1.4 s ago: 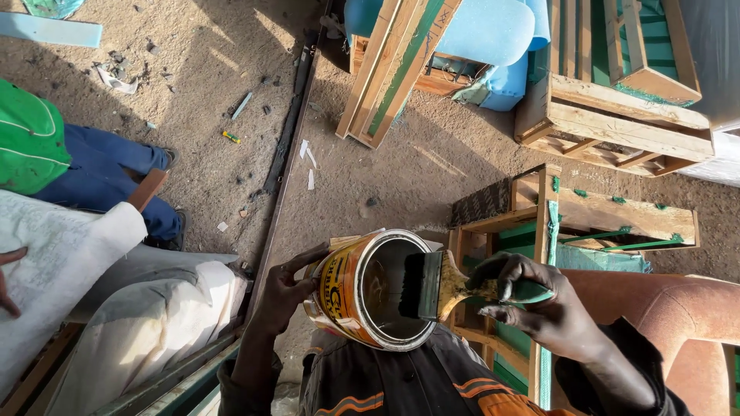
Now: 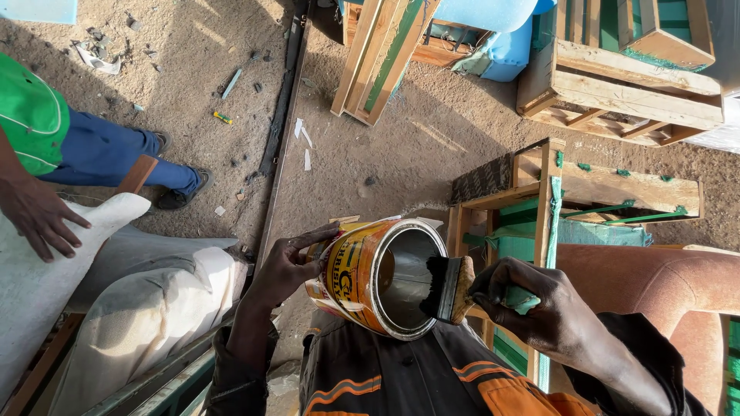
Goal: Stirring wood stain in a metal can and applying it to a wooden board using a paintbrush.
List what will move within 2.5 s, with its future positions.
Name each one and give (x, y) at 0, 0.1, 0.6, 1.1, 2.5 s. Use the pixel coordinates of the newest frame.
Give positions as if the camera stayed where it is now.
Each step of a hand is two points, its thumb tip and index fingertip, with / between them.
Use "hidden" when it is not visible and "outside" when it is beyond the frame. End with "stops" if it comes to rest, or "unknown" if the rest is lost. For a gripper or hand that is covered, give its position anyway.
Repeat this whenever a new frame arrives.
paintbrush with green-tipped handle: (472, 291) (472, 291) (473, 296) (503, 281) (467, 287)
left hand: (321, 267)/(340, 231) (322, 266)/(340, 232) (323, 264)/(339, 231) (318, 266)/(330, 230) (309, 277)/(326, 239)
right hand: (478, 304)/(484, 300) (476, 305)/(486, 299) (479, 308)/(492, 301) (547, 293)/(532, 259) (476, 267)/(487, 276)

